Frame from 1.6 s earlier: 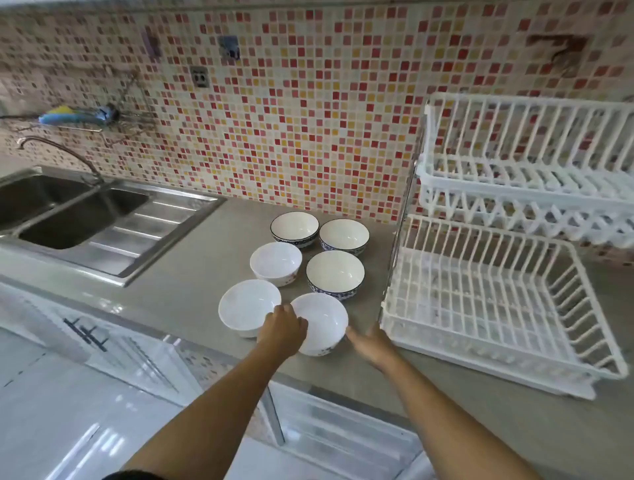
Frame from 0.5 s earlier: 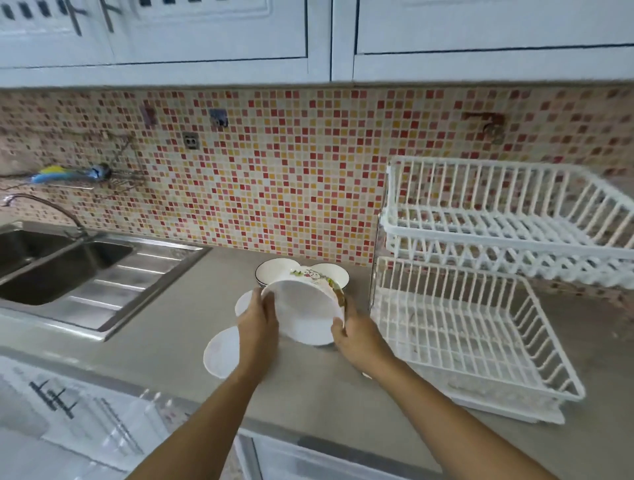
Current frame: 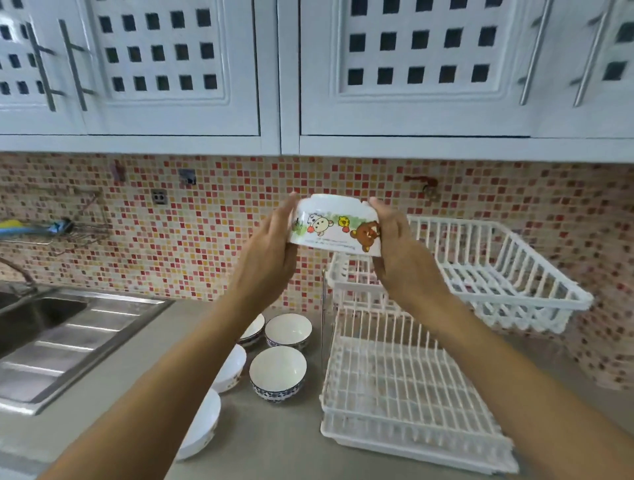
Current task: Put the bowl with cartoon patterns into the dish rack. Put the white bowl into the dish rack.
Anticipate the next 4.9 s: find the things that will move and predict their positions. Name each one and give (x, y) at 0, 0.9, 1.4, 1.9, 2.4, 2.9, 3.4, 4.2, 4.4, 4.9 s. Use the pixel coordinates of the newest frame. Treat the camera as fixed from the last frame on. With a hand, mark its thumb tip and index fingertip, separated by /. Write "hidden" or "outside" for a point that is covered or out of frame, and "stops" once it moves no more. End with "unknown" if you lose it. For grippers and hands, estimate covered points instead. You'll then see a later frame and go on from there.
white cartoon bear bowl: (336, 226) (397, 240) (393, 259) (392, 259) (380, 266) stops
white cartoon bear bowl: (201, 426) (201, 426) (201, 426) (201, 426) (201, 426) (201, 426) (177, 428) (268, 216) (317, 185) (392, 217)
left hand: (300, 232)/(295, 196) (387, 249)/(386, 215) (382, 275)/(380, 246) (376, 269)/(379, 238) (286, 219)/(284, 211) (163, 358)/(157, 358) (140, 426)/(142, 424) (239, 208)/(240, 194) (296, 207)/(296, 162) (394, 222)/(384, 196)
right hand: (376, 257)/(369, 201) (403, 261)/(415, 222) (400, 281)/(401, 233) (411, 283)/(401, 234) (306, 230)/(299, 211) (202, 372)/(225, 362) (204, 417)/(214, 412) (295, 225)/(292, 182) (353, 205)/(338, 157) (414, 241)/(414, 196)

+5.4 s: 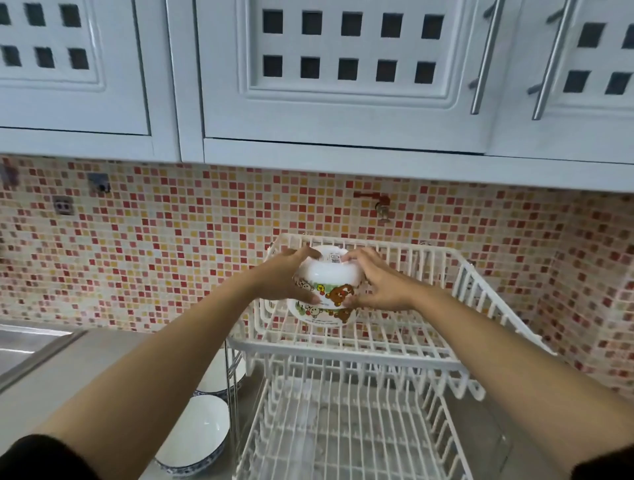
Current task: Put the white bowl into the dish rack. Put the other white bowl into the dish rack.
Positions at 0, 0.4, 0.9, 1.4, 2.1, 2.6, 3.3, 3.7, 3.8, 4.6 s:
white cartoon bear bowl: (328, 278) (327, 287) (315, 288) stops
white cartoon bear bowl: (111, 430) (111, 430) (111, 430) (111, 430) (118, 428) (78, 395) (75, 287) (217, 226) (259, 235) (324, 297)
left hand: (320, 301)/(320, 255) (312, 307)/(317, 262) (162, 239)/(167, 225) (44, 381)/(49, 367) (75, 443)/(72, 448) (25, 423)/(33, 413) (8, 257)/(52, 248) (164, 217)/(194, 188) (221, 237)/(240, 195) (310, 340)/(305, 292)
right hand: (339, 303)/(339, 259) (340, 317)/(336, 262) (184, 262)/(192, 230) (116, 370)/(144, 355) (148, 412)/(161, 406) (105, 384)/(127, 396) (68, 316)/(116, 262) (241, 270)/(247, 200) (282, 274)/(278, 204) (330, 337)/(341, 261)

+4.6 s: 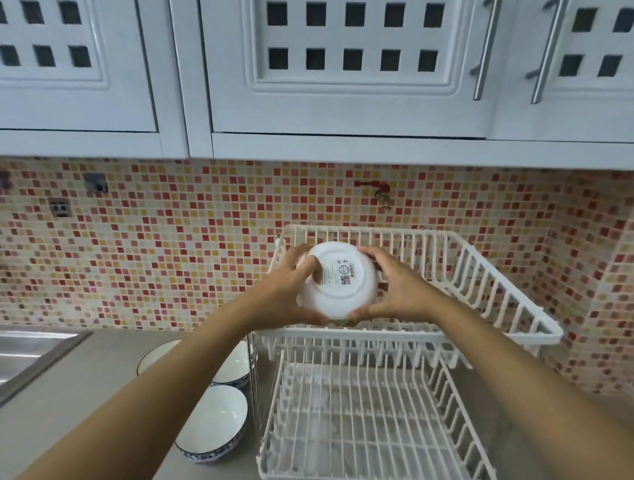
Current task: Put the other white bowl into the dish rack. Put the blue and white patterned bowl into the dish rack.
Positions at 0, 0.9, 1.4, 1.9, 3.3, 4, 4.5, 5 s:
blue and white floral bowl: (212, 423) (212, 423) (212, 423) (209, 421) (147, 222) (434, 182) (448, 235) (430, 271)
left hand: (329, 322)/(320, 278) (260, 242)/(261, 211) (121, 305)/(129, 285) (168, 424)/(160, 426) (70, 244)/(84, 227) (398, 171)/(427, 113) (423, 236)/(446, 188) (427, 290)/(425, 248)
right hand: (348, 318)/(352, 246) (299, 253)/(312, 205) (163, 315)/(195, 287) (216, 413)/(243, 417) (175, 247)/(171, 223) (483, 206)/(478, 144) (490, 271)/(478, 204) (465, 302)/(446, 248)

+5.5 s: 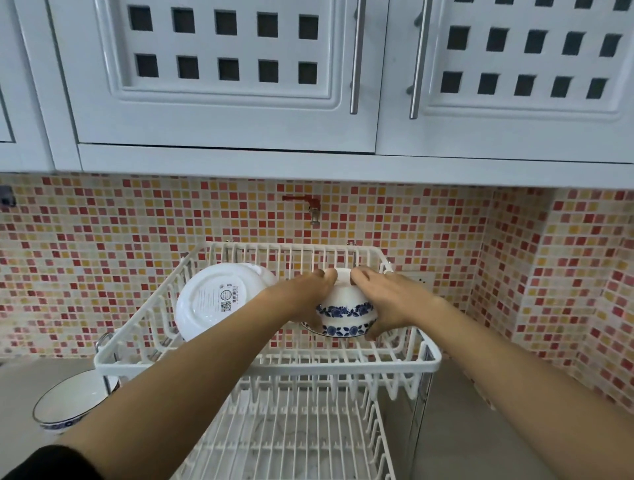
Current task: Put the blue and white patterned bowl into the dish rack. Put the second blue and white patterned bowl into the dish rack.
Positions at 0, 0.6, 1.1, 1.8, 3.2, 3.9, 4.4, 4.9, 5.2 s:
blue and white floral bowl: (343, 305) (342, 310) (331, 318) stops
blue and white floral bowl: (72, 401) (72, 401) (72, 401) (72, 401) (97, 344) outside (201, 209) (316, 253) (337, 268)
left hand: (319, 329)/(330, 284) (309, 330)/(326, 286) (240, 225)/(243, 215) (19, 276)/(22, 285) (91, 359)/(101, 349) outside (173, 219)/(202, 176) (321, 268)/(317, 229) (334, 290)/(329, 248)
right hand: (369, 343)/(357, 288) (360, 346)/(344, 281) (273, 240)/(281, 217) (72, 263)/(93, 254) (142, 365)/(158, 350) (35, 226)/(24, 182) (282, 239)/(260, 171) (353, 288)/(353, 219) (360, 302)/(357, 248)

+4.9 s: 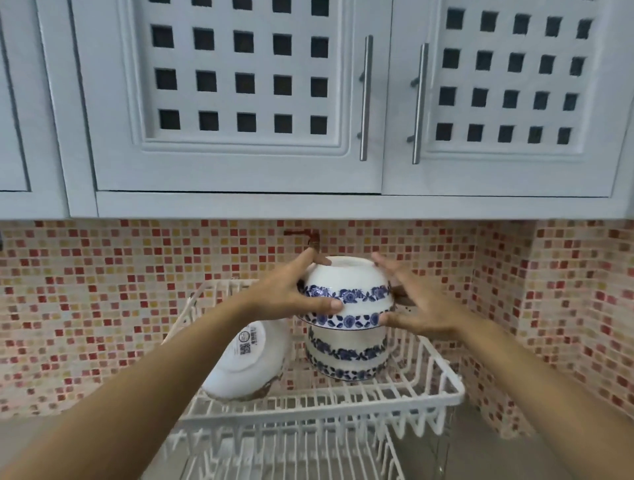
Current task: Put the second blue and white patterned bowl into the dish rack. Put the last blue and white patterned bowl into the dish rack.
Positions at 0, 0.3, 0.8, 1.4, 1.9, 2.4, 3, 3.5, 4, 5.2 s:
blue and white floral bowl: (346, 293) (365, 305) (364, 320) (352, 327) (300, 341) stops
blue and white banded bowl: (47, 461) (47, 461) (47, 461) (47, 461) (47, 461) (47, 461) (57, 460) (38, 460) outside (349, 296)
left hand: (343, 305)/(333, 266) (352, 326)/(342, 284) (347, 343)/(340, 298) (321, 320)/(333, 283) (88, 293)/(126, 277) outside outside outside outside (340, 299)/(339, 248)
right hand: (376, 324)/(369, 256) (379, 336)/(370, 282) (374, 350)/(365, 299) (377, 341)/(346, 288) (154, 306)/(147, 276) (27, 384)/(59, 343) (72, 463)/(121, 445) (71, 459)/(82, 441) outside/(23, 331) (379, 280)/(377, 243)

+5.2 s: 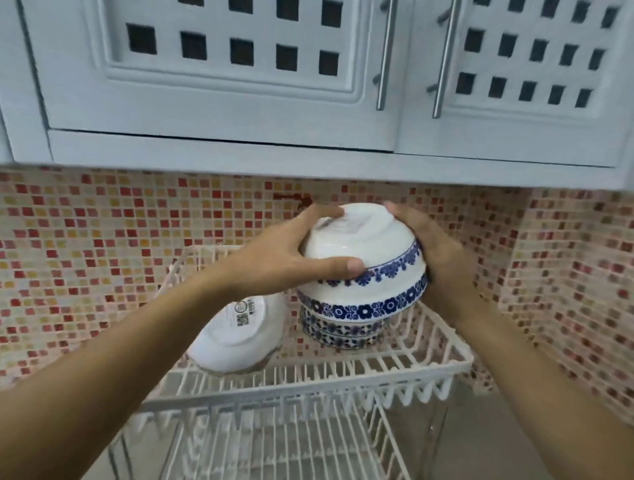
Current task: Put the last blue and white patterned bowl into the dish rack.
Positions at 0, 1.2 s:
blue and white banded bowl: (362, 262) (369, 310)
left hand: (359, 265)/(350, 209) (380, 366)/(353, 264)
right hand: (393, 245)/(392, 204) (390, 365)/(369, 262)

